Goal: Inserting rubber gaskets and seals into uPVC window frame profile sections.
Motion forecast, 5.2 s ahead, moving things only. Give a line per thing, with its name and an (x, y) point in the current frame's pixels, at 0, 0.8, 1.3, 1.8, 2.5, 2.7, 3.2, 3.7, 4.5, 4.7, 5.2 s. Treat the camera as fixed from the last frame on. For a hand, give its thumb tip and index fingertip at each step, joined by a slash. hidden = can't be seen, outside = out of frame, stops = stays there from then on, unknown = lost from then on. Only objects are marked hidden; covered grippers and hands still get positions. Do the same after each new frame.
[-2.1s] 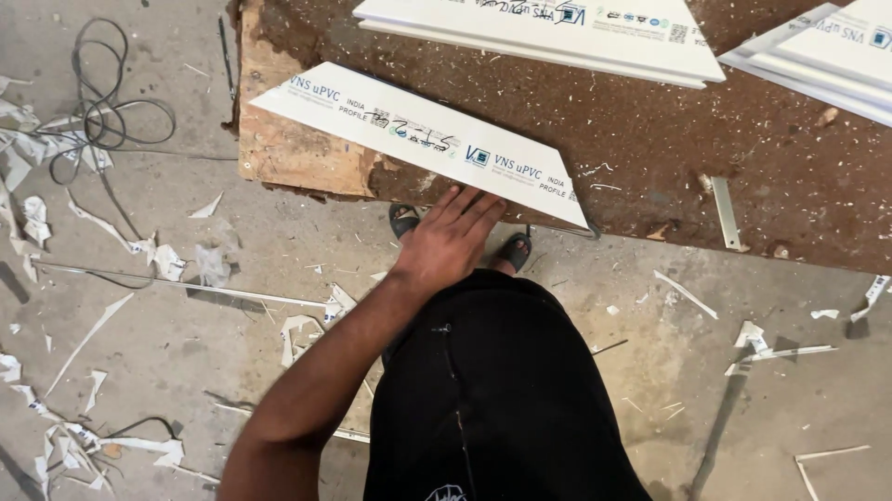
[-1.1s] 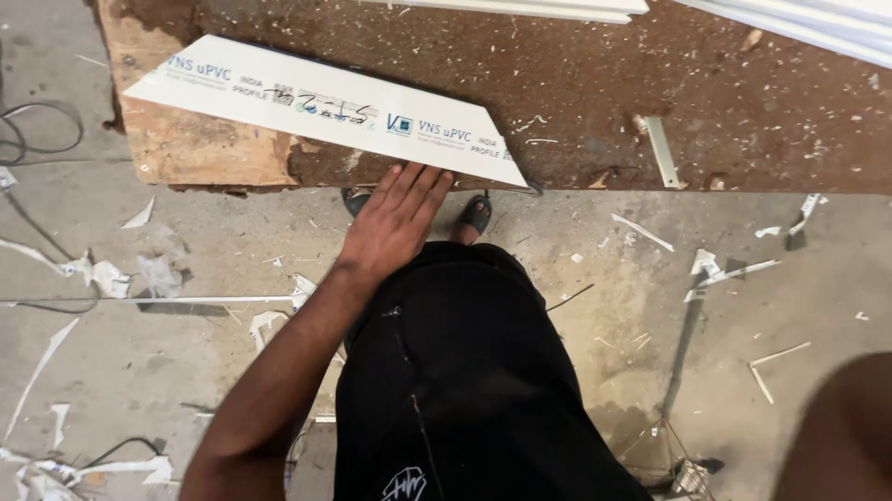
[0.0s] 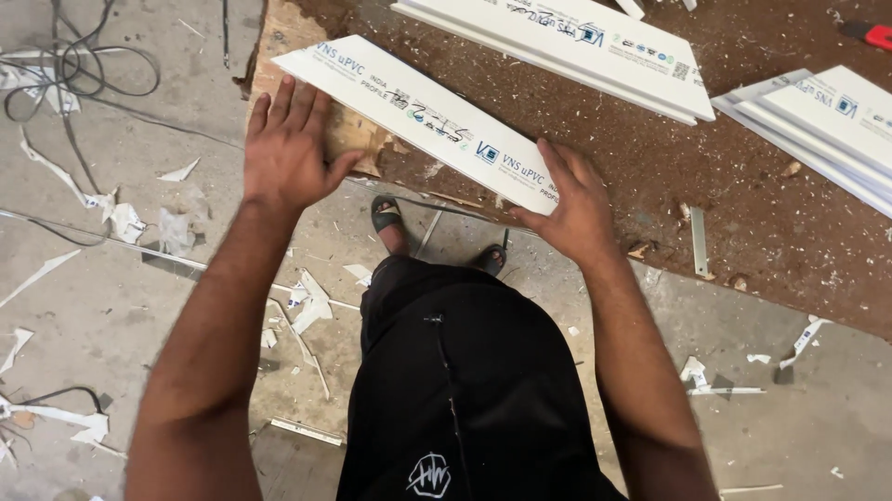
white mitre-cut uPVC profile: (425, 121) (433, 125) (463, 133) (470, 158) (481, 140) (485, 137) (514, 151) (510, 151) (524, 162) (525, 163) (529, 168)
flat metal cutter blade: (698, 239) (698, 239) (699, 212) (684, 258) (596, 285) (592, 281) (601, 262) (602, 254) stops
long grey rubber gasket strip: (67, 70) (67, 70) (67, 70) (67, 70) (369, 160) (427, 178) (540, 212) (548, 220) (558, 231) (559, 232) (565, 237)
left hand: (364, 151)/(321, 85) (390, 151)/(329, 91) (521, 239)/(543, 205) (550, 228)/(570, 193) (588, 220)/(599, 210) (590, 221)/(603, 210) (603, 240)/(619, 217) (602, 236)/(625, 218) (604, 241)/(633, 225) (604, 241)/(633, 229) (606, 243)/(634, 233)
right hand: (511, 215)/(540, 138) (560, 213)/(604, 156) (689, 240)/(707, 230) (652, 269)/(665, 273) (586, 291)/(594, 287) (586, 289)/(595, 286) (594, 279)/(600, 273) (589, 279)/(601, 258) (581, 275)/(596, 259) (579, 275)/(595, 259) (577, 269)/(590, 256)

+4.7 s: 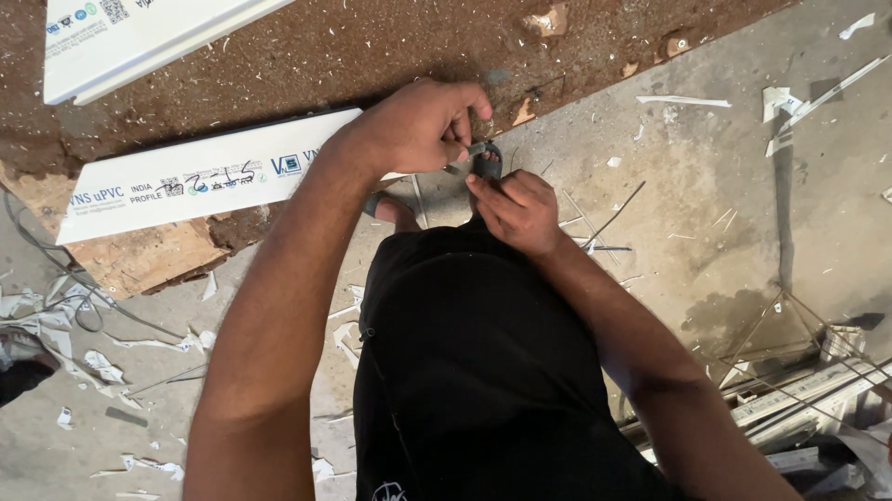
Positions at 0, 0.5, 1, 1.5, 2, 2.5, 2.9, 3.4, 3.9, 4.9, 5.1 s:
white mitre-cut uPVC profile: (227, 174) (231, 177) (238, 181) (242, 182) (229, 183) (229, 183) (229, 183) (225, 163) (229, 191) (251, 153) (267, 159)
flat metal cutter blade: (461, 173) (462, 174) (464, 177) (455, 166) (551, 122) (540, 65) (583, 74) stops
long grey rubber gasket strip: (477, 149) (478, 153) (475, 146) (468, 143) (457, 129) (398, 244) (228, 245) (265, 229) (51, 261) stops
left hand: (462, 154)/(486, 120) (465, 156)/(488, 125) (459, 149)/(479, 122) (465, 147)/(478, 121) (469, 153)/(478, 143) (390, 263)/(391, 252) (198, 256)/(182, 256) (193, 184)/(78, 183) (204, 183)/(136, 187) (193, 182)/(136, 179) (207, 194)/(148, 196)
right hand: (479, 196)/(469, 177) (473, 192)/(465, 176) (477, 199)/(465, 179) (468, 192)/(454, 167) (580, 115)/(583, 105) (577, 80)/(576, 72) (473, 177)/(477, 140) (449, 172)/(459, 138) (447, 185)/(455, 146) (474, 159)/(493, 115) (480, 159)/(491, 122)

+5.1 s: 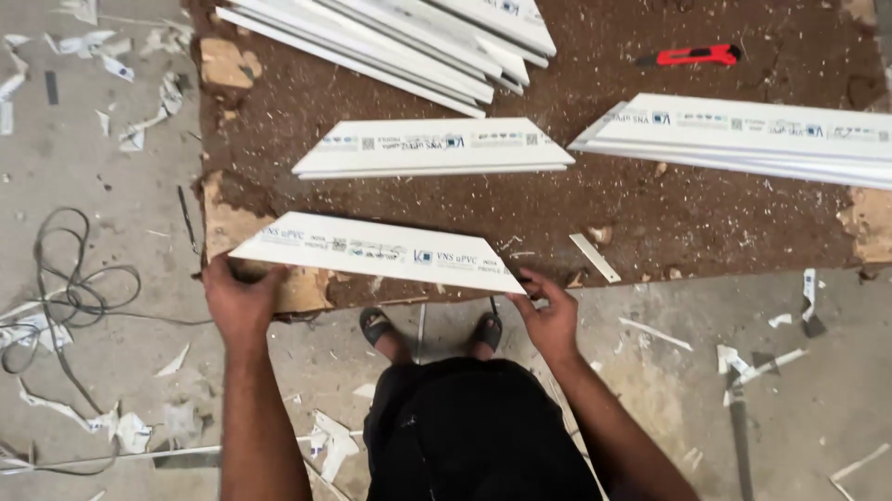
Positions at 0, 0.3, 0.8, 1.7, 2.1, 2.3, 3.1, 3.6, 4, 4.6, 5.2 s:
white mitre-cut uPVC profile: (379, 250) (405, 237) (416, 248) (416, 248) (408, 245) (409, 243) (407, 244) (395, 238) stops
long grey rubber gasket strip: (73, 289) (73, 289) (307, 317) (515, 289) (502, 235) (498, 238) (501, 232) (510, 241) stops
left hand: (286, 264)/(239, 253) (287, 267)/(253, 256) (280, 310)/(280, 293) (524, 299)/(524, 256) (541, 246)/(542, 220) (538, 243)/(537, 223) (540, 240)/(533, 222) (520, 238)/(523, 221) (537, 239)/(531, 217) (540, 241)/(530, 220) (507, 239)/(521, 217)
right hand: (509, 291)/(522, 268) (537, 260)/(543, 242) (567, 267)/(583, 251) (554, 296)/(545, 274) (564, 242)/(562, 233) (562, 238)/(560, 228) (546, 228)/(558, 224) (534, 262)/(547, 213) (566, 245)/(563, 233) (548, 233)/(552, 227) (537, 262)/(539, 211)

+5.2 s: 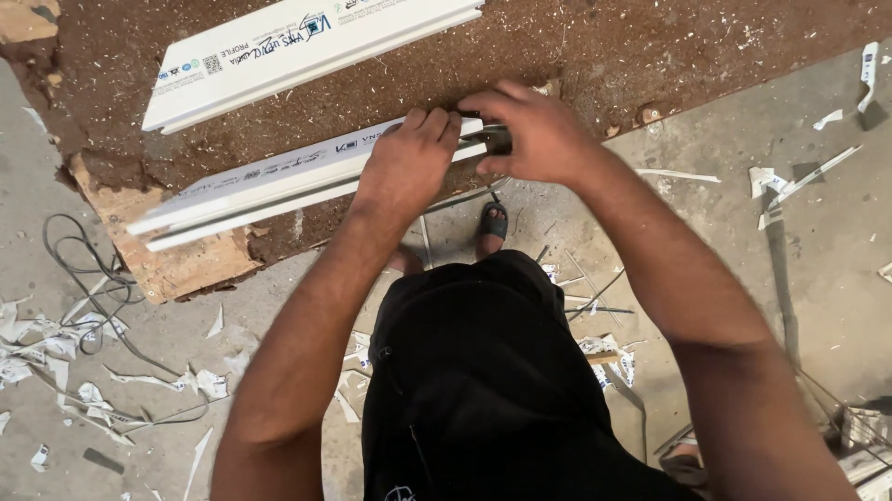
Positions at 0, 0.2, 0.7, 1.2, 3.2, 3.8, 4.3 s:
white mitre-cut uPVC profile: (309, 178) (302, 161) (296, 159) (296, 158) (228, 115) stops
long grey rubber gasket strip: (495, 135) (485, 152) (488, 152) (493, 143) (178, 121) (310, 222) (300, 213)
left hand: (436, 150)/(446, 118) (428, 157)/(445, 126) (406, 155)/(413, 131) (333, 160)/(335, 137) (122, 165)/(168, 148) (346, 206)/(367, 190) (345, 198)/(365, 182)
right hand: (479, 170)/(464, 104) (474, 174)/(462, 112) (470, 166)/(461, 119) (499, 162)/(491, 124) unknown

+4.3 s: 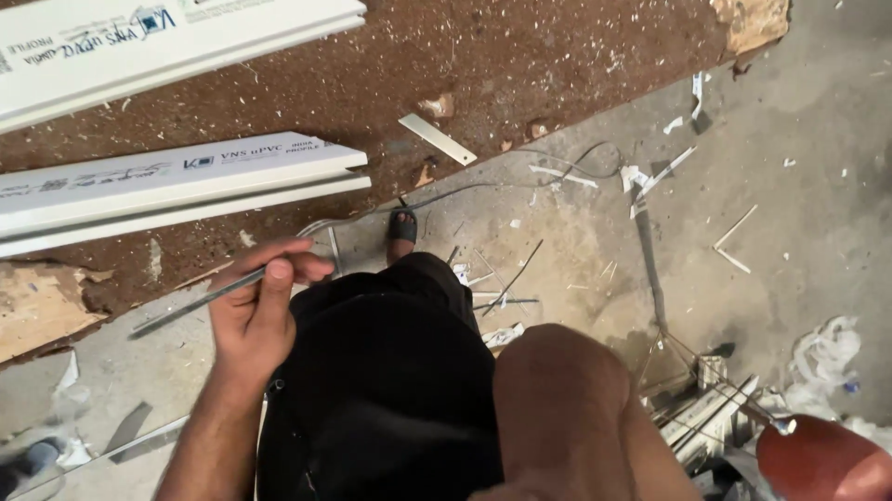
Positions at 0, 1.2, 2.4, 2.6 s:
white mitre-cut uPVC profile: (153, 188) (210, 216) (227, 227) (219, 225)
long grey rubber gasket strip: (237, 284) (422, 178) (429, 189) (433, 187)
left hand: (288, 263)/(308, 244) (404, 191)/(398, 170) (381, 191)/(387, 165) (373, 192)/(378, 162)
right hand: (97, 416)/(28, 311) (444, 178)/(438, 169) (414, 199)/(418, 167) (421, 194)/(426, 171)

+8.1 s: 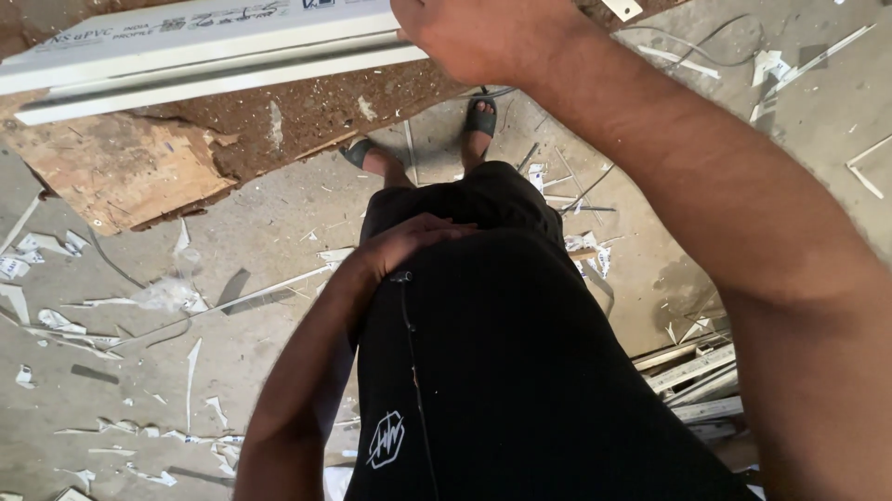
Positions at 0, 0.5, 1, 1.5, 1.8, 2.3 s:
white mitre-cut uPVC profile: (237, 56) (241, 64) (226, 71) (266, 100) (268, 86) (266, 74)
long grey rubber gasket strip: (502, 92) (495, 108) (469, 120) (488, 146) (507, 151) (497, 168)
left hand: (457, 239)/(476, 239) (449, 235)/(470, 236) (442, 223)/(464, 218) (352, 111)/(314, 61) (369, 93)/(328, 55) (381, 94)/(344, 61)
right hand: (424, 27)/(422, 6) (433, 41)/(425, 23) (431, 57)/(443, 31) (466, 72)/(449, 63) (461, 79)/(471, 60) (413, 89)/(468, 55)

